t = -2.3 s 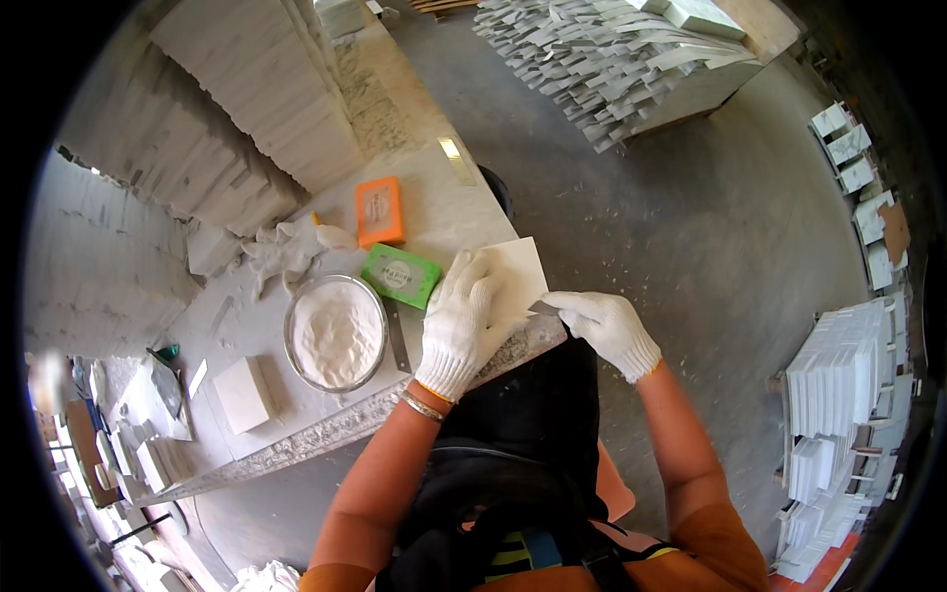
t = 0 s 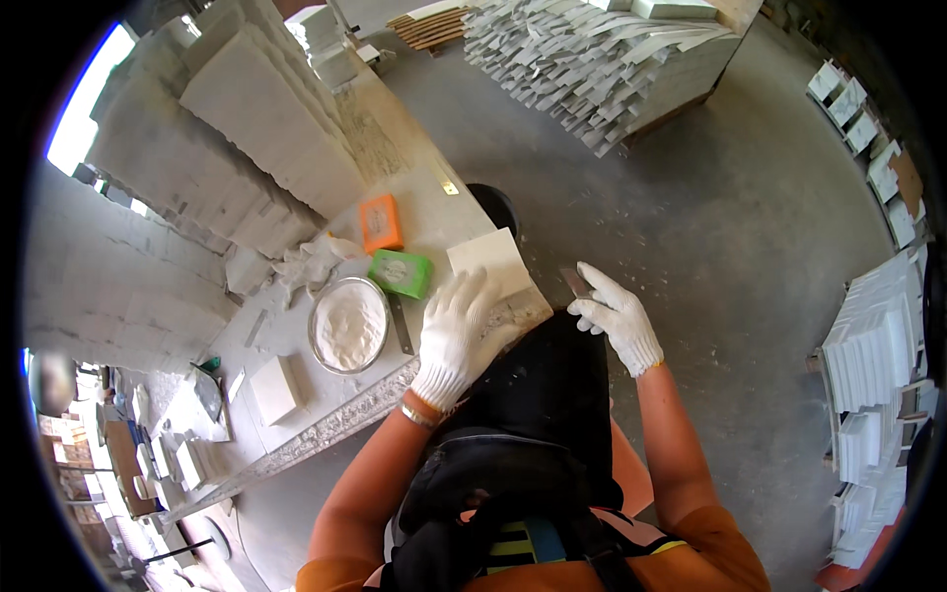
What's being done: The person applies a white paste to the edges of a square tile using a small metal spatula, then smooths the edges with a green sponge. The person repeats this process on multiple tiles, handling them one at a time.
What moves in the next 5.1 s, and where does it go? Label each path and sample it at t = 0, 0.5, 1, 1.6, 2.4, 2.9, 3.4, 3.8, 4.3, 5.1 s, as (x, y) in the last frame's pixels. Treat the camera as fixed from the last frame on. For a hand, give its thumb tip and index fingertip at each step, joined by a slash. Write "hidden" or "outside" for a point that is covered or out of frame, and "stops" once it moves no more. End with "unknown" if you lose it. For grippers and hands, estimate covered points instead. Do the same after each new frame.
white square tile: (496, 277) (496, 255) (481, 267) (479, 262) (482, 261) (478, 315) (433, 385) (417, 425) (409, 427) (390, 421)
small metal spatula: (576, 284) (579, 302) (468, 236) (470, 255) (507, 276) (500, 299) (463, 323) (434, 342) (420, 369) (465, 360)
left hand: (508, 334)/(492, 284) (524, 279)/(468, 204) (504, 303)/(452, 224) (504, 300)/(455, 226) (505, 302)/(450, 226) (501, 354)/(457, 267) (397, 406)/(381, 359) (401, 427)/(401, 400) (390, 429)/(392, 400) (372, 427)/(369, 401)
right hand: (582, 304)/(582, 270) (585, 324)/(580, 296) (487, 243)/(473, 223) (493, 258)/(472, 245) (528, 288)/(510, 266) (481, 327)/(495, 296) (465, 373)/(454, 352) (423, 357)/(425, 351) (416, 391)/(416, 363) (469, 373)/(462, 368)

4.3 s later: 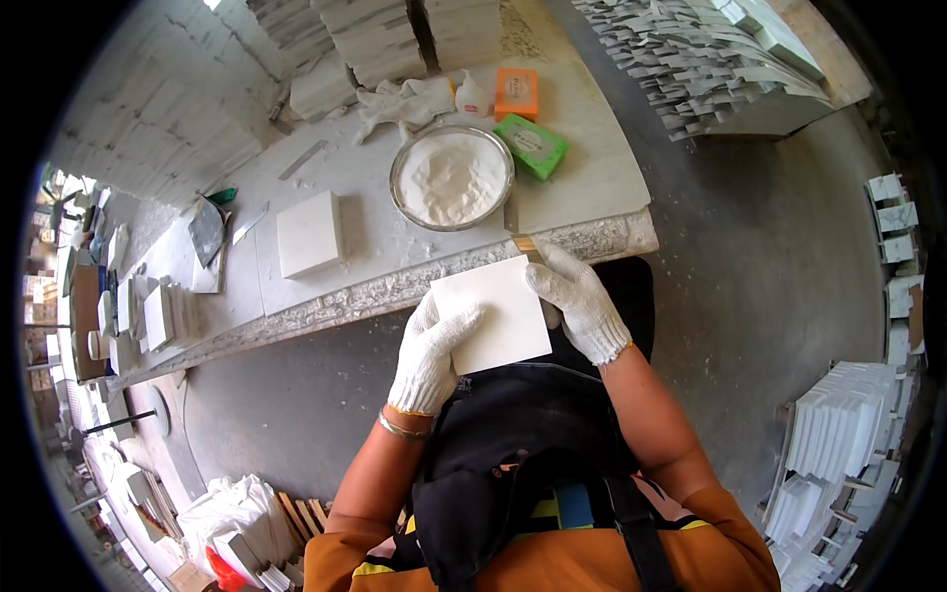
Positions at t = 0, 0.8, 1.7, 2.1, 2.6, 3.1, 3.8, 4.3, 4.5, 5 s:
white square tile: (491, 315) (464, 303) (457, 294) (469, 294) (505, 316) (507, 318) (486, 321) (472, 295) (460, 290) (450, 278)
small metal spatula: (528, 252) (577, 260) (491, 188) (502, 194) (502, 194) (502, 194) (502, 194) (502, 194) (500, 193) (515, 197)
left hand: (473, 311)/(474, 279) (443, 303)/(440, 272) (445, 329)/(442, 274) (455, 330)/(458, 273) (487, 347)/(494, 292) (490, 350)/(496, 291) (473, 328)/(480, 286) (440, 293)/(454, 263) (429, 286)/(440, 260) (412, 270)/(431, 244)
right hand: (529, 272)/(516, 246) (585, 274)/(566, 268) (505, 187)/(500, 179) (489, 218)/(491, 157) (581, 218)/(592, 179) (537, 310)/(531, 281) (514, 325)/(515, 290) (511, 239)/(502, 233) (526, 201)/(528, 183) (518, 206)/(525, 188)

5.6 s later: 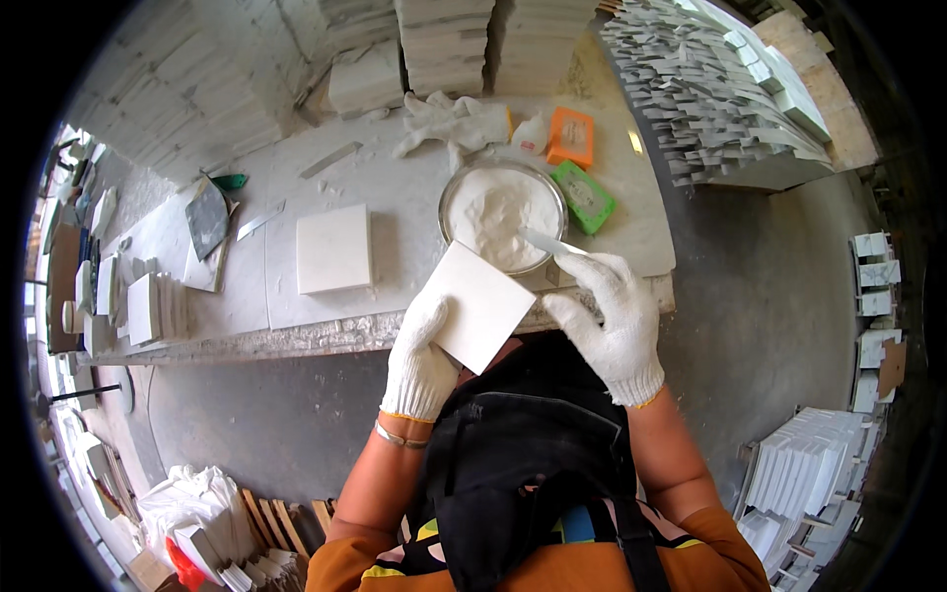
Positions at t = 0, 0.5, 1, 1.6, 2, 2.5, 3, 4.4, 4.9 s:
white square tile: (476, 306) (500, 319) (522, 329) (524, 322) (516, 372) (504, 381) (488, 363) (472, 296) (471, 296)
small metal spatula: (550, 244) (558, 247) (558, 247) (558, 247) (558, 247) (558, 247) (558, 247) (534, 232) (536, 236)
left hand: (439, 303)/(456, 273) (465, 314)/(476, 284) (492, 327)/(497, 297) (491, 338)/(497, 301) (486, 384)/(490, 341) (509, 390)/(501, 358) (480, 364)/(479, 343) (459, 291)/(461, 272) (458, 290)/(461, 272)
right hand: (550, 298)/(559, 251) (586, 282)/(608, 235) (568, 359)/(607, 301) (550, 374)/(551, 328) (567, 370)/(548, 336) (541, 369)/(518, 340) (585, 321)/(573, 290) (551, 234)/(538, 225) (556, 240)/(544, 225)

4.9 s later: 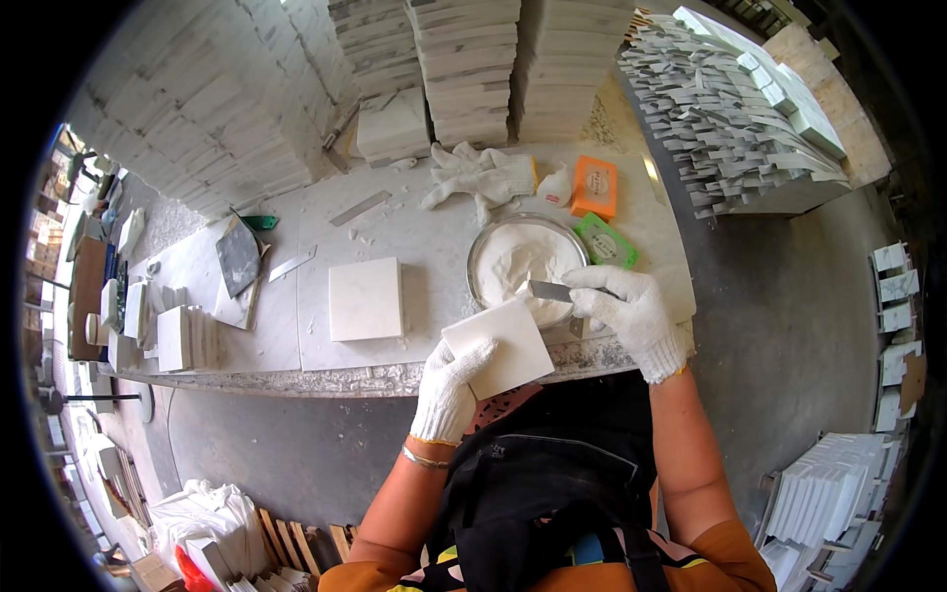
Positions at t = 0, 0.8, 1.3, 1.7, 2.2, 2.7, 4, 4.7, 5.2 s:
small metal spatula: (559, 293) (560, 288) (555, 305) (572, 282) stops
small white glue bottle: (555, 185) (555, 185) (555, 185) (555, 185) (559, 182) (609, 278) (582, 308) (620, 256) (560, 181)
right hand: (578, 297)/(567, 281) (583, 297)/(574, 277) (583, 312)/(570, 294) (582, 283)/(581, 267) (559, 191)/(573, 160) (601, 298)/(599, 268) (574, 322)/(569, 297) (617, 274)/(611, 245) (563, 199)/(567, 187)

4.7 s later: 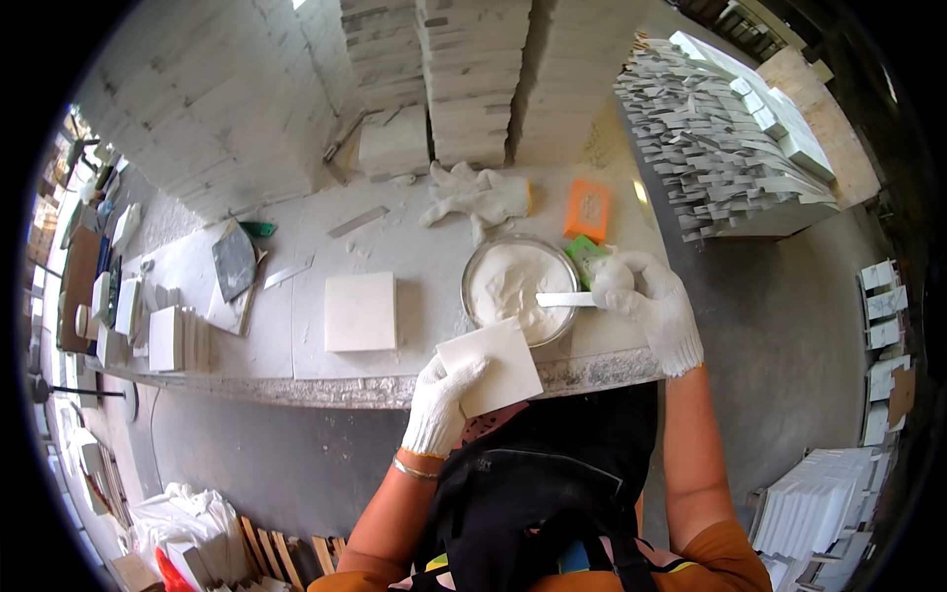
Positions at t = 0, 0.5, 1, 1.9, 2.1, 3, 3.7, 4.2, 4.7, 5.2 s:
small metal spatula: (568, 299) (568, 299) (568, 299) (554, 302) (552, 299) (550, 309) (564, 307) (568, 292) stops
small white glue bottle: (611, 277) (555, 203) (545, 208) (545, 208) (545, 208) (545, 208) (545, 208) (548, 206) (594, 253) (577, 324)
right hand: (607, 294)/(602, 266) (557, 220)/(561, 209) (592, 231)/(595, 202) (574, 299)/(565, 287) (577, 298)/(567, 288) (583, 312)/(574, 296) (594, 303)/(583, 293) (570, 220)/(580, 194) (587, 269)/(587, 246) (572, 339)/(565, 308)

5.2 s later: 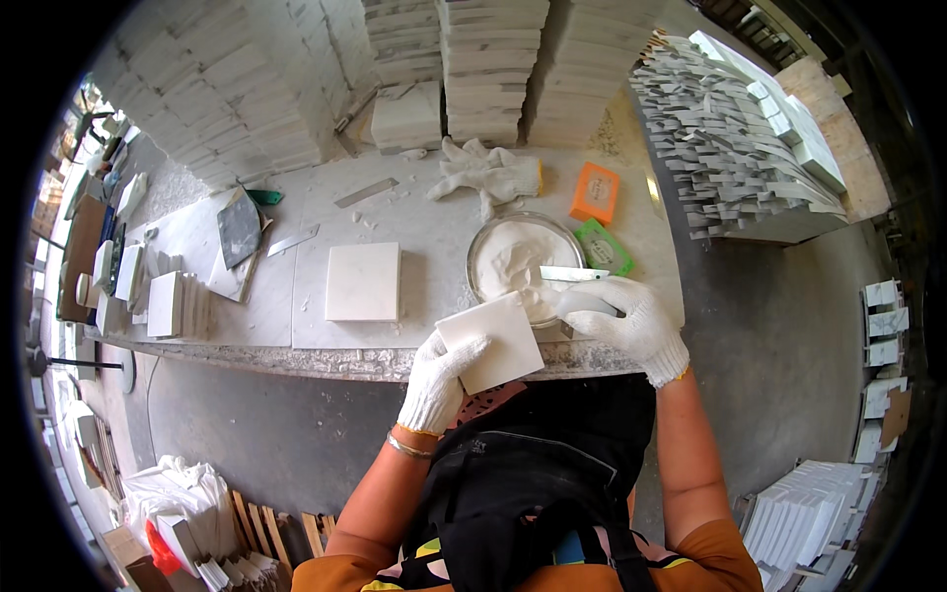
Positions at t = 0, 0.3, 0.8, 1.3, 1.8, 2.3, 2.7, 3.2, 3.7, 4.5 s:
white square tile: (490, 343) (489, 344) (491, 344) (490, 344) (490, 345) (491, 346) (491, 345) (490, 343) (489, 343) (488, 323)
small metal spatula: (574, 274) (574, 274) (574, 274) (574, 274) (574, 274) (574, 274) (568, 275) (565, 273) (557, 286) (606, 297)
small white glue bottle: (582, 305) (577, 305) (576, 304) (585, 300) (598, 207) (554, 197) stops
left hand: (479, 339)/(481, 319) (478, 339)/(482, 319) (479, 341)/(482, 320) (480, 341)/(483, 320) (479, 342)/(480, 322) (481, 343)/(482, 323) (479, 343)/(480, 322) (476, 341)/(479, 322) (476, 340)/(479, 321) (478, 313)/(483, 292)
right hand: (575, 321)/(570, 290) (570, 321)/(566, 288) (570, 319)/(565, 285) (577, 316)/(568, 288) (593, 222)/(594, 202) (566, 209)/(564, 192) (588, 275)/(591, 260) (585, 277)/(577, 265) (580, 289)/(568, 276) (625, 316)/(624, 288)

